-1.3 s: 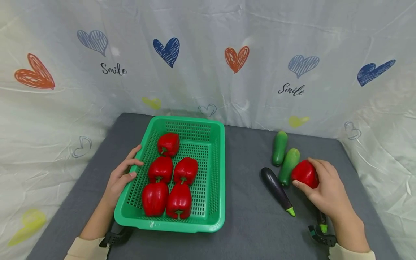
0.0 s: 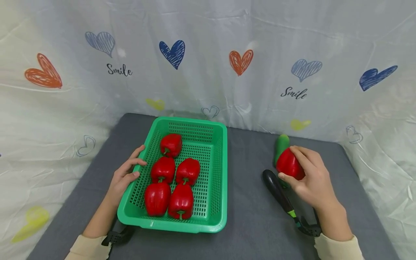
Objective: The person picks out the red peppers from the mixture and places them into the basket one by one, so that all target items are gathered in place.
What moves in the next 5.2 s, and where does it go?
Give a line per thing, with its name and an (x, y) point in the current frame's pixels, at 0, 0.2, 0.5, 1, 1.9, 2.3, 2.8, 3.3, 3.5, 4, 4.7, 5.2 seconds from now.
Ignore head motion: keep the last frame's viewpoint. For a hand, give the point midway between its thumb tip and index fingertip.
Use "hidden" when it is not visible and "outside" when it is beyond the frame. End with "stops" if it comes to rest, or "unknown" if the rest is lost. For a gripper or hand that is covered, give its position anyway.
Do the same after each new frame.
red bell pepper: (291, 164) (288, 162) (281, 156) (269, 152) (253, 145) (243, 141) (230, 134) (218, 131) (213, 132) (205, 132) (197, 130) (192, 132)
right hand: (282, 161) (280, 160) (273, 154) (264, 148) (247, 143) (237, 140) (223, 133) (208, 133) (203, 137) (196, 136) (187, 135) (183, 135)

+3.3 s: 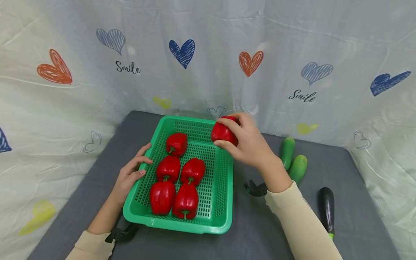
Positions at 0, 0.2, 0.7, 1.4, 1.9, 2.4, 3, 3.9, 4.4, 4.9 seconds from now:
red bell pepper: (226, 132) (220, 133) (212, 132) (204, 130) (199, 132) (193, 139) (195, 142) (194, 144) stops
right hand: (215, 134) (210, 137) (202, 136) (194, 134) (190, 135) (187, 138) (190, 140) (189, 143) stops

